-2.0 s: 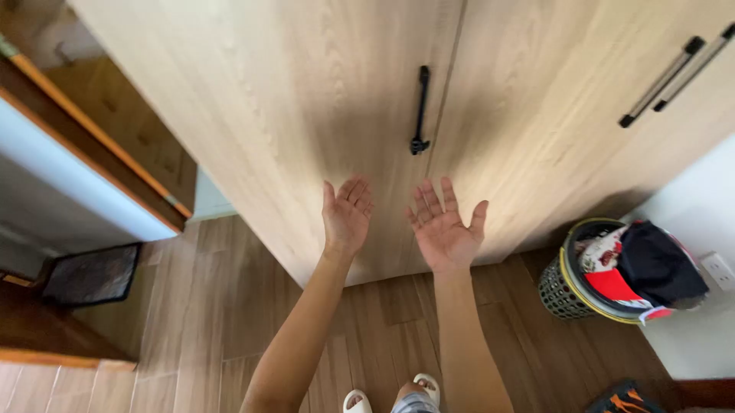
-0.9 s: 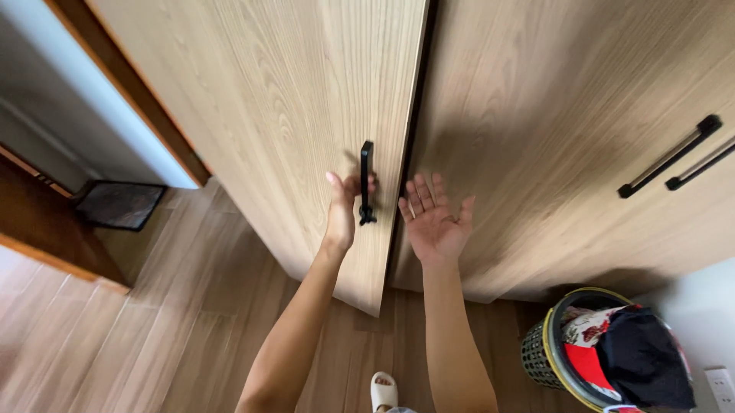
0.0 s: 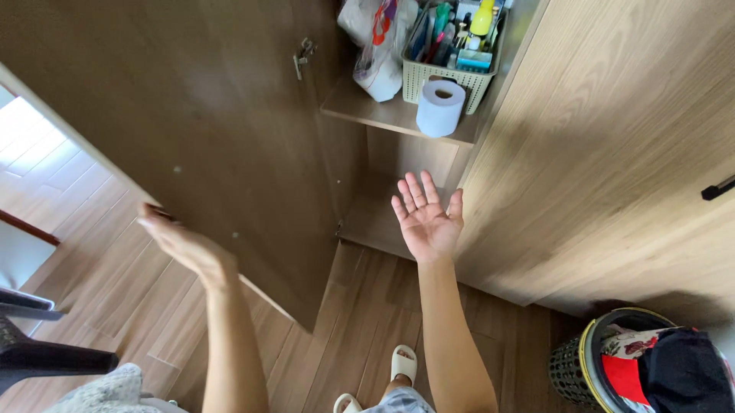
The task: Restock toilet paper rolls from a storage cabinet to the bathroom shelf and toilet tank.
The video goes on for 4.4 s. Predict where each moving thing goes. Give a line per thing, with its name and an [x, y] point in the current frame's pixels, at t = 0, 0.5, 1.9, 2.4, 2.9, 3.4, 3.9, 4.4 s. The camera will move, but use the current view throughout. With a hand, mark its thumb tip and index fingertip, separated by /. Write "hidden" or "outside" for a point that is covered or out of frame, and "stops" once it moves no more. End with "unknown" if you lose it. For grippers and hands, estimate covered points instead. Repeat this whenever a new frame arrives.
wooden cabinet door with black handle: [195, 138] [191, 119] stops
white toilet paper roll: hidden hidden hidden outside [382, 88] [289, 192] [143, 297] [6, 272]
left hand: [138, 221]/[151, 188] [323, 160]/[321, 143] [412, 39]/[431, 38] [393, 38]/[416, 38] [346, 70]/[353, 70] [209, 198]/[249, 182] [63, 328]/[125, 293] outside
right hand: [461, 190]/[423, 173] [481, 183]/[444, 164] outside outside [417, 92]/[410, 84] [329, 173]/[311, 172] [178, 248]/[163, 259] [52, 236]/[52, 247]

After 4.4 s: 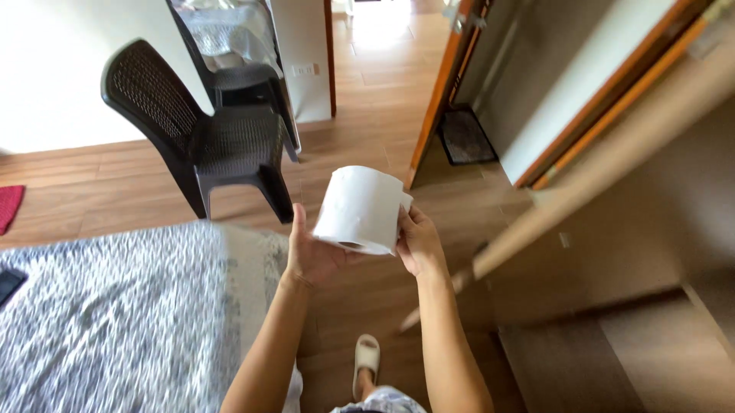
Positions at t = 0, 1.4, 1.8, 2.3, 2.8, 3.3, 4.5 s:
white toilet paper roll: [361, 210] [554, 94] [630, 91] outside outside outside outside
left hand: [307, 211]/[356, 207] [534, 73]/[538, 94] [620, 74]/[617, 83] outside outside outside outside
right hand: [401, 206]/[390, 209] [551, 111]/[568, 113] [625, 108]/[635, 114] outside outside outside outside

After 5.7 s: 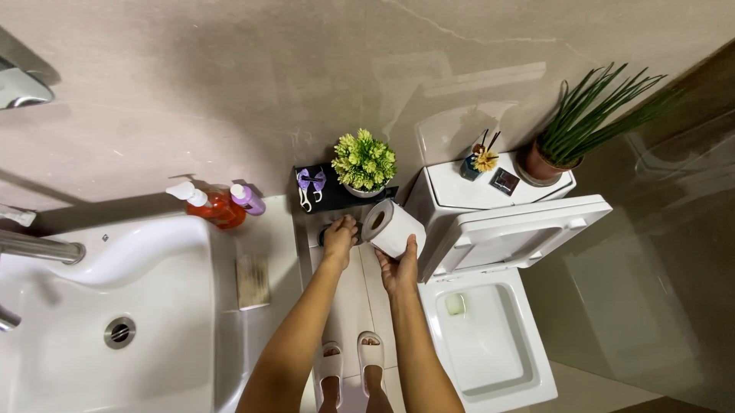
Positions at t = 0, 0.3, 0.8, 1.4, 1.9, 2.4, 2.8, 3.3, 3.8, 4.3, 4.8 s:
white toilet paper roll: [394, 228] [390, 219] [381, 234] [360, 249] [387, 225] [373, 210] [342, 222] [343, 219] [347, 212] stops
black bidet sprayer: [394, 215] [394, 215] [394, 215] [401, 208] [426, 257] [420, 234] [414, 210] [400, 192] [400, 201] [393, 210] [393, 210]
left hand: [350, 216]/[353, 216] [354, 204]/[359, 203] [356, 235]/[352, 223] [335, 245]/[337, 239] [362, 223]/[359, 215] [356, 217]/[345, 207] [312, 217]/[320, 212] [316, 219]/[324, 213] [317, 225]/[325, 223] [323, 229]/[325, 226] [218, 187]/[188, 175]
right hand: [415, 234]/[401, 232] [411, 223]/[396, 222] [407, 241]/[392, 239] [388, 206]/[397, 198] [419, 253]/[429, 246] [413, 232]/[421, 224] [405, 209]/[416, 200] [390, 194]/[398, 186] [389, 202]/[399, 190] [379, 231]/[382, 222] [256, 201]/[267, 191]

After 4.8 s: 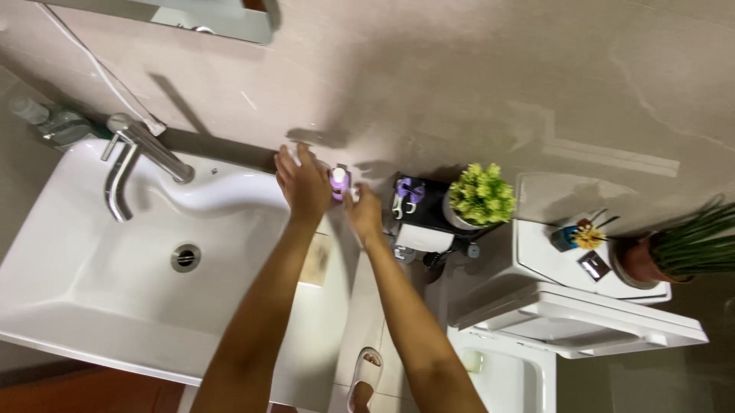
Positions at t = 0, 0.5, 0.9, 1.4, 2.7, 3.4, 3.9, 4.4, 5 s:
small purple bottle with white cap: [339, 182] [326, 170] [267, 119] outside hidden outside outside hidden hidden
left hand: [323, 164]/[302, 144] [298, 161]/[307, 146] [263, 146]/[257, 116] outside [42, 145]/[3, 127] [86, 238]/[94, 220] [132, 359]/[152, 329] outside unknown
right hand: [344, 190]/[356, 184] [327, 169]/[333, 161] [273, 116]/[290, 124] outside outside [184, 241]/[194, 228] [275, 385]/[289, 366] outside unknown

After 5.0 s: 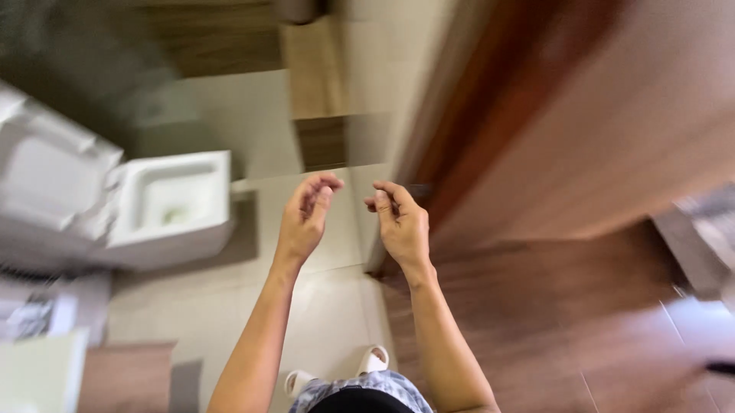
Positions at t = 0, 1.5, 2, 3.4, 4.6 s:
left hand: [328, 191]/[334, 181] outside outside outside outside
right hand: [378, 192]/[376, 184] outside outside outside outside

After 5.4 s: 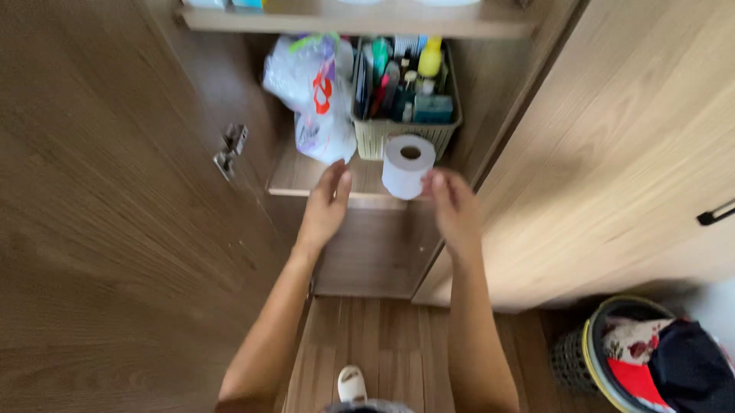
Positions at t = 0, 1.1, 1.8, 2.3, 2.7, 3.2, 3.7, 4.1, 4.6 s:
white toilet paper roll: hidden hidden [353, 3] [244, 219] outside outside outside outside outside
left hand: [348, 176]/[341, 159] outside [257, 12]/outside [162, 268]/[216, 215] outside outside outside outside outside
right hand: [438, 176]/[429, 171] outside [402, 59]/outside [314, 204]/[278, 188] outside/[122, 408] outside outside outside outside

